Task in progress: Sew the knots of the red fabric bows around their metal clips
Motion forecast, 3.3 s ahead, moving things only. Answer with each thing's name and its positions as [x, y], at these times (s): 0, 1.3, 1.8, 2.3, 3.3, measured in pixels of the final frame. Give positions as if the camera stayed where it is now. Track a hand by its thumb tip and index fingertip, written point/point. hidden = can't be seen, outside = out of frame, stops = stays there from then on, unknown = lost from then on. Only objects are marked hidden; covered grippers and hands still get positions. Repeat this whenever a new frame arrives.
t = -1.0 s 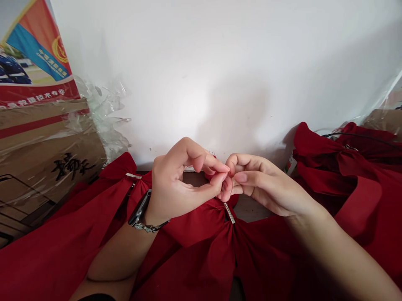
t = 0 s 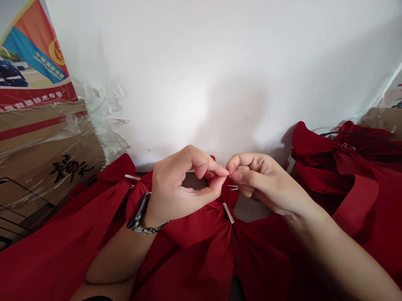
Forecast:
spool of red thread: [212, 159] [212, 159] [207, 166] [219, 152] [206, 166]
sewing needle with red thread: [229, 175] [241, 164] hidden hidden [286, 115]
left hand: [223, 178]/[204, 186] [205, 194]/[206, 191] [214, 175]/[211, 166] [216, 160]/[213, 145] [215, 172]/[208, 163]
right hand: [228, 175]/[230, 179] [241, 166]/[237, 172] unknown

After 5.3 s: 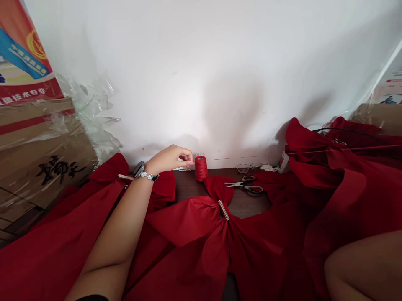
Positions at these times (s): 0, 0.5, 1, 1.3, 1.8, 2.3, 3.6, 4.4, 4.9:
red fabric bow with metal clip: [223, 214] [223, 214] [225, 217] [224, 218] [203, 210] [209, 214] [225, 166] [224, 175] [217, 180]
sewing needle with red thread: hidden hidden [325, 111] [322, 106] [324, 108] [256, 163] [277, 113] [258, 130] [244, 138]
left hand: [194, 163]/[189, 167] [204, 188]/[194, 192] [231, 206]/[217, 203] [233, 211]/[224, 196] [203, 197]/[209, 189] [195, 184]/[202, 181] [228, 162]/[234, 157] [220, 163]/[221, 144] [211, 153]/[207, 157]

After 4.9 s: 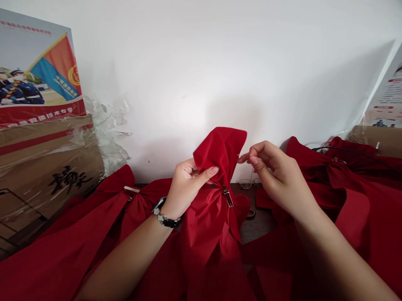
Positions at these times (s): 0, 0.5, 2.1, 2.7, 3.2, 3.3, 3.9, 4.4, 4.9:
red fabric bow with metal clip: [223, 195] [230, 218] [226, 197] [222, 197] [220, 194] [220, 196] [218, 200] [219, 196] [216, 211]
sewing needle with red thread: [247, 157] [223, 194] [244, 166] [277, 151] [311, 136] [266, 153] [243, 162] [247, 158] [238, 178]
left hand: [218, 170]/[213, 173] [239, 191]/[225, 189] [228, 176]/[226, 174] [219, 168]/[220, 164] [217, 166]/[219, 162] [217, 166]/[219, 163] [218, 167]/[219, 166] [203, 160]/[210, 158] [208, 162]/[214, 158]
right hand: [252, 158]/[252, 163] [241, 186]/[232, 192] [251, 164]/[251, 168] unknown

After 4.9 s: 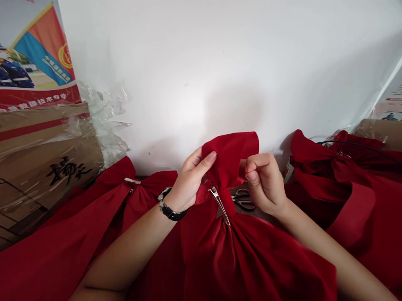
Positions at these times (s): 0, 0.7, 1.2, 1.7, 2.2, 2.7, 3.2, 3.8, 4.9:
red fabric bow with metal clip: [222, 203] [221, 195] [222, 208] [224, 203] [228, 204] [231, 202] [234, 203] [234, 207] [231, 211]
sewing needle with red thread: [246, 170] [230, 165] hidden hidden hidden hidden hidden hidden hidden
left hand: [215, 152]/[220, 149] [203, 145]/[204, 150] [211, 151]/[214, 159] [226, 169]/[223, 149] [229, 176]/[222, 145] [227, 168]/[222, 144] [227, 167]/[224, 146] [227, 169]/[225, 148] [231, 169]/[223, 162]
right hand: [248, 172]/[248, 176] [227, 167]/[229, 172] [228, 179]/[227, 182] [236, 172]/[236, 175] [240, 175]/[237, 180] [239, 177]/[243, 180] [242, 179]/[244, 182] [241, 180]/[239, 183] [237, 185]/[236, 191]

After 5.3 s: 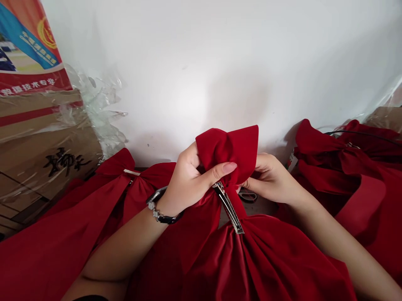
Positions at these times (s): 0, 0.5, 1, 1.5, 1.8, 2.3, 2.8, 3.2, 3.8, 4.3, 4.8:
red fabric bow with metal clip: [231, 206] [235, 191] [248, 179] [244, 178] [242, 164] [248, 175] [243, 175] [238, 180] [218, 160] [231, 170] [228, 167]
sewing needle with red thread: hidden hidden hidden hidden hidden hidden hidden hidden [268, 141] [265, 164] [278, 153]
left hand: [235, 161]/[221, 159] [236, 172]/[224, 162] [257, 200]/[249, 185] [266, 196]/[249, 194] [246, 179]/[230, 140] [248, 193]/[247, 157] [244, 184]/[237, 164] [242, 191]/[235, 172] [228, 169]/[222, 142] [245, 189]/[234, 161] [239, 181]/[235, 147]
right hand: [233, 190]/[229, 187] [236, 161]/[237, 166] [261, 145]/[262, 150] [261, 150]/[261, 152] [270, 145]/[277, 152] [267, 159]/[272, 164] [256, 161]/[254, 160] [252, 167]/[251, 167] [267, 146]/[272, 148] [269, 163]/[269, 171] [282, 146]/[283, 150]

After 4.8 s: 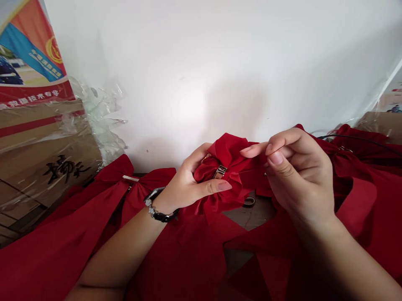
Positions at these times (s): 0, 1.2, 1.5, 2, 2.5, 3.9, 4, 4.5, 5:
red fabric bow with metal clip: [222, 172] [196, 166] [213, 167] [224, 177] [219, 191] [220, 206] stops
sewing needle with red thread: [267, 159] [247, 160] hidden hidden hidden hidden hidden hidden hidden
left hand: [232, 186]/[229, 153] [209, 177]/[192, 135] [225, 180]/[212, 136] [240, 195]/[232, 149] [220, 166]/[227, 163] [226, 172]/[231, 165] [226, 173]/[229, 167] [226, 172]/[224, 173] [227, 170]/[230, 167]
right hand: [270, 153]/[272, 156] [249, 162]/[246, 161] [246, 157]/[245, 158] [242, 165]/[240, 167] [238, 171]/[235, 176] [240, 181]/[244, 196] [240, 181]/[244, 197] stops

